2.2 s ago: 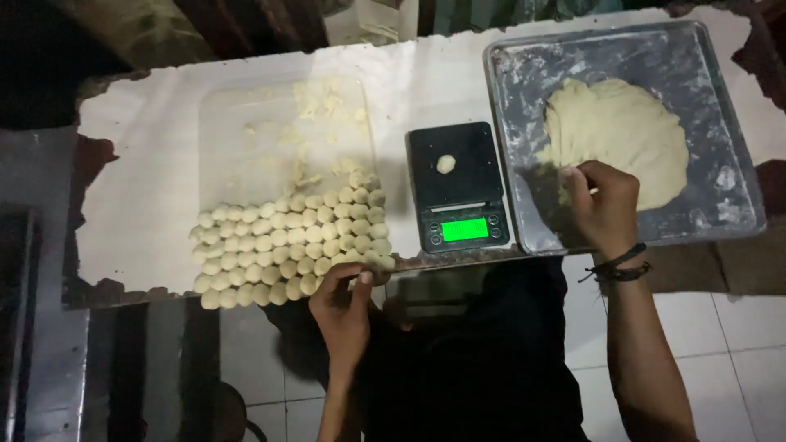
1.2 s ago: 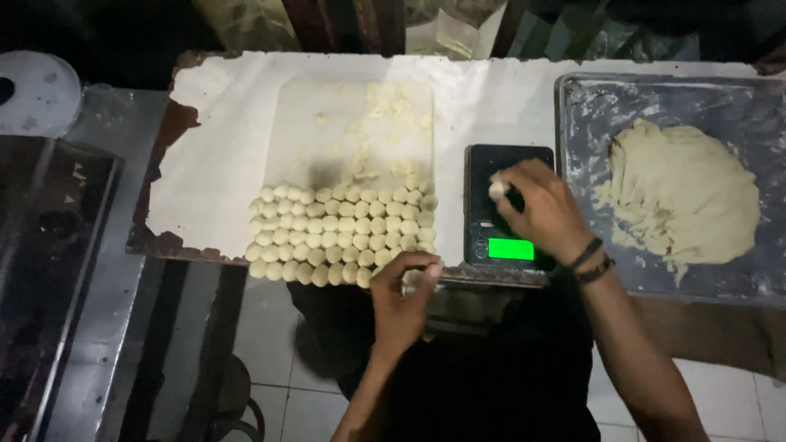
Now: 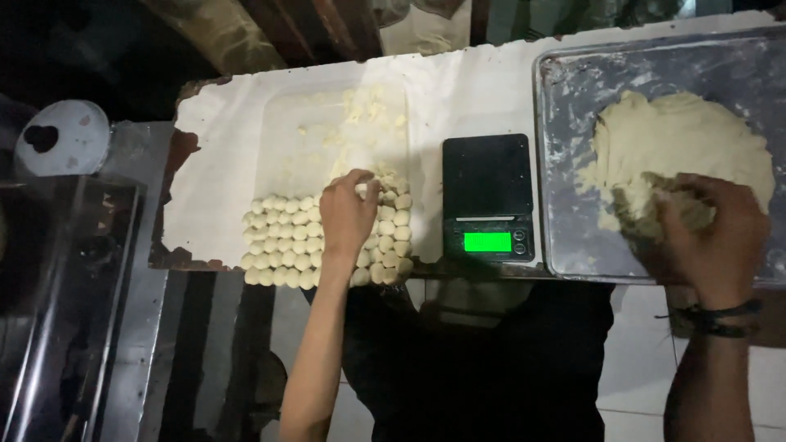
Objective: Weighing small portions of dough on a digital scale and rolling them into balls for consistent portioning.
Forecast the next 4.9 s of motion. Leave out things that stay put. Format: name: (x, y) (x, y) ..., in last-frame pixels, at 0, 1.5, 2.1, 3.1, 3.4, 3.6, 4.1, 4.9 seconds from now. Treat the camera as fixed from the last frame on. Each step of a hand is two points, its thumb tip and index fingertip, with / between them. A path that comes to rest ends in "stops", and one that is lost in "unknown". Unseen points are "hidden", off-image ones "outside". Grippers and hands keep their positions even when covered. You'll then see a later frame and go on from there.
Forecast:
small dough portion: hidden hidden hidden (511, 189) (500, 182) (489, 184) (497, 173) (481, 169)
left hand: (377, 179)/(373, 176) (585, 283)/(588, 273) (588, 278)/(595, 278) (497, 194)/(494, 189) (495, 186)/(495, 186) (488, 188)/(484, 186) (410, 170)/(414, 178) (436, 202)/(420, 175)
right hand: (665, 199)/(682, 184) (655, 220)/(654, 213) (637, 246)/(634, 237) (509, 235)/(539, 174) (515, 207)/(522, 176) (505, 195)/(506, 197) (497, 176)/(502, 177) (489, 167)/(484, 146)

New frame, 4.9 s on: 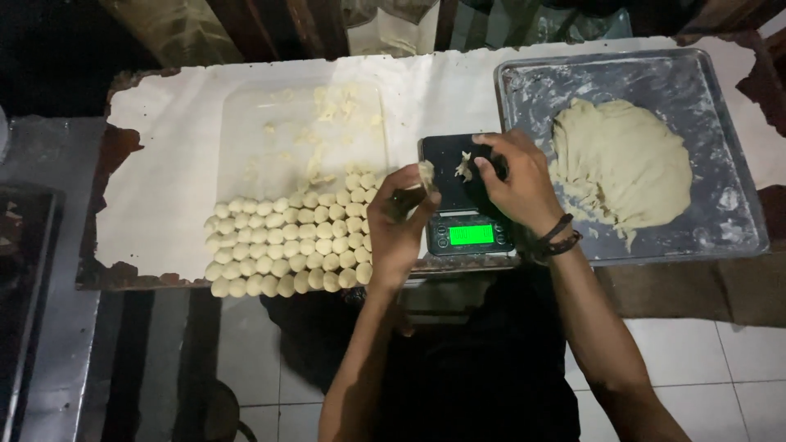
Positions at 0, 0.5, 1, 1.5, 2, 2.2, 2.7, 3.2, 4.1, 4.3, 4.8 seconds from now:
left hand: (441, 193)/(423, 167) (471, 194)/(473, 174) (458, 182)/(455, 172) (463, 177)/(444, 164) (474, 165)/(475, 159) (477, 163)/(479, 158) (425, 176)/(423, 173) (413, 195)/(410, 195) (525, 263)/(523, 246) (526, 259)/(522, 245) (483, 183)/(482, 175)
right hand: (480, 161)/(475, 141) (479, 185)/(478, 167) (521, 148)/(513, 136) (481, 161)/(501, 138) (471, 182)/(477, 156) (485, 169)/(482, 164) (478, 162)/(478, 157) (599, 151)/(617, 141) (617, 187)/(631, 192) (647, 166)/(655, 174) (502, 154)/(522, 156)

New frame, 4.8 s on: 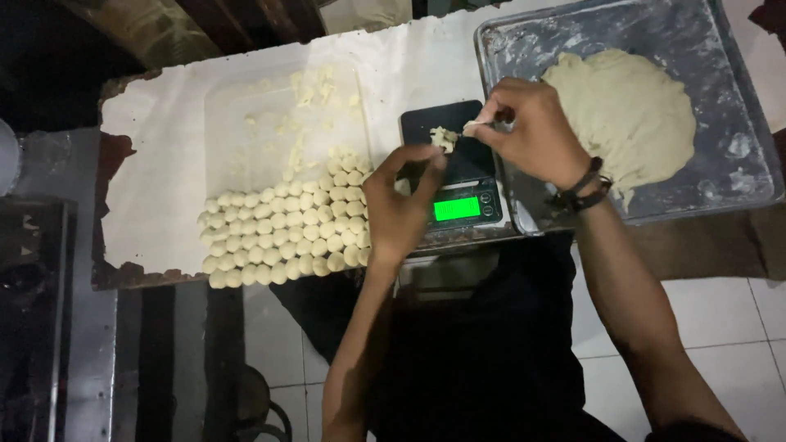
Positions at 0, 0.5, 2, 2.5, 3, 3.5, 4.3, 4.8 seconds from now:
left hand: (440, 160)/(440, 152) (385, 181)/(385, 173) (410, 190)/(407, 184) (430, 183)/(429, 177) (466, 171)/(466, 149) (421, 154)/(432, 138) (449, 133)/(445, 123) (477, 142)/(472, 130)
right hand: (469, 127)/(488, 127) (445, 127)/(452, 138) (612, 162)/(612, 169) (601, 126)/(603, 127) (472, 160)/(472, 132) (505, 147)/(504, 123) (607, 152)/(610, 145) (571, 139)/(574, 133)

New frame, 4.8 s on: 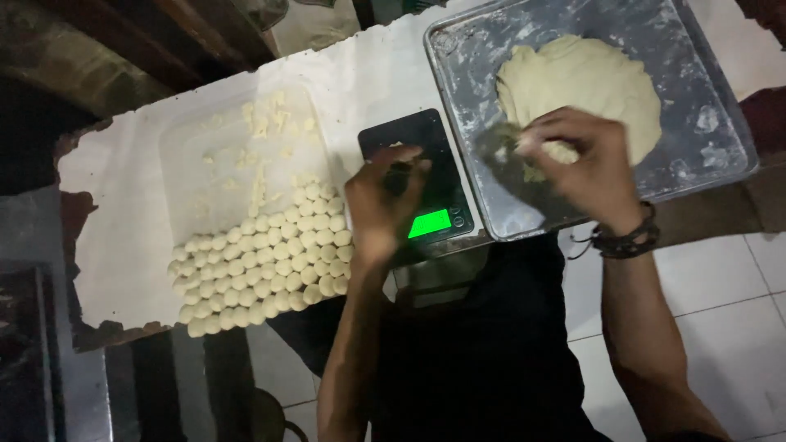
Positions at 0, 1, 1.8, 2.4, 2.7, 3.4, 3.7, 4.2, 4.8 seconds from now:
left hand: (425, 162)/(419, 148) (375, 178)/(370, 165) (399, 154)/(405, 140) (378, 156)/(375, 148) (381, 171)/(378, 160) (420, 168)/(412, 152) (445, 161)/(428, 140) (433, 162)/(417, 143) (400, 170)/(389, 152)
right hand: (523, 145)/(525, 138) (392, 188)/(391, 165) (567, 155)/(570, 135) (564, 129)/(568, 102) (467, 148)/(464, 119) (418, 171)/(415, 151) (447, 162)/(441, 156) (457, 159)/(445, 163) (405, 181)/(407, 174)

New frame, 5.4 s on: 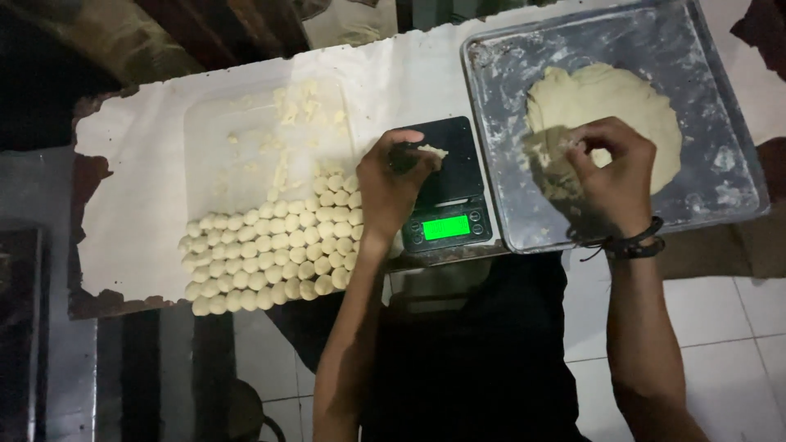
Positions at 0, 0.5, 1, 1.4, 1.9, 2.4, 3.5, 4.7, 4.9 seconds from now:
small dough portion: (434, 155) (434, 155) (434, 155) (420, 154) (421, 167) (438, 171) hidden hidden (408, 233)
left hand: (432, 157)/(421, 139) (438, 150)/(434, 140) (412, 159)/(407, 138) (382, 173)/(378, 159) (402, 180)/(382, 154) (444, 172)/(439, 154) (375, 209)/(419, 188) (432, 161)/(389, 136) (296, 190)/(332, 136)
right hand: (571, 142)/(570, 141) (614, 131)/(611, 123) (539, 141)/(539, 128) (417, 167)/(420, 157) (415, 175)/(422, 134) (442, 171)/(436, 166) (403, 352)/(344, 248) (374, 324)/(327, 228) (386, 241)/(374, 209)

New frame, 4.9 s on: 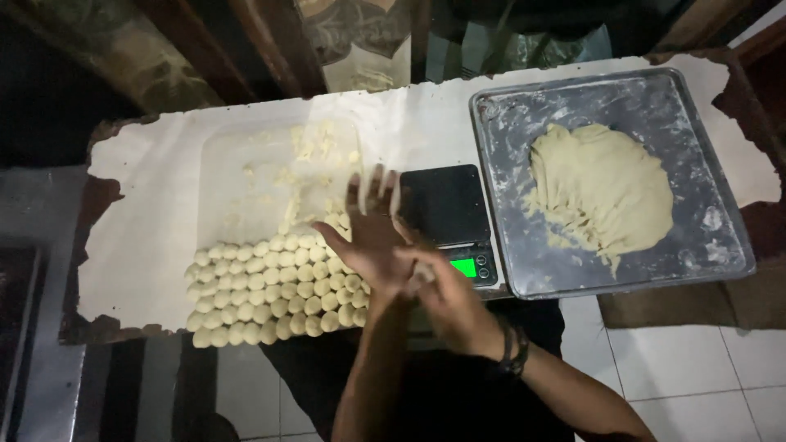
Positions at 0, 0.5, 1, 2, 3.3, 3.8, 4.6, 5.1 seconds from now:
small dough portion: (420, 273) (451, 205) (451, 205) (451, 205) (305, 233) hidden hidden hidden
left hand: (317, 227)/(356, 179) (363, 257)/(366, 251) (390, 328)/(394, 341) (426, 320)/(425, 334) (394, 333)/(395, 341) (426, 344)/(426, 346) (552, 299)/(566, 301) (546, 305)/(554, 305)
right hand: (407, 282)/(393, 250) (573, 181)/(573, 171) (606, 210)/(601, 220) (483, 200)/(494, 210) (310, 240)/(310, 233) (516, 203)/(523, 182) (575, 230)/(574, 202) (564, 257)/(561, 246)

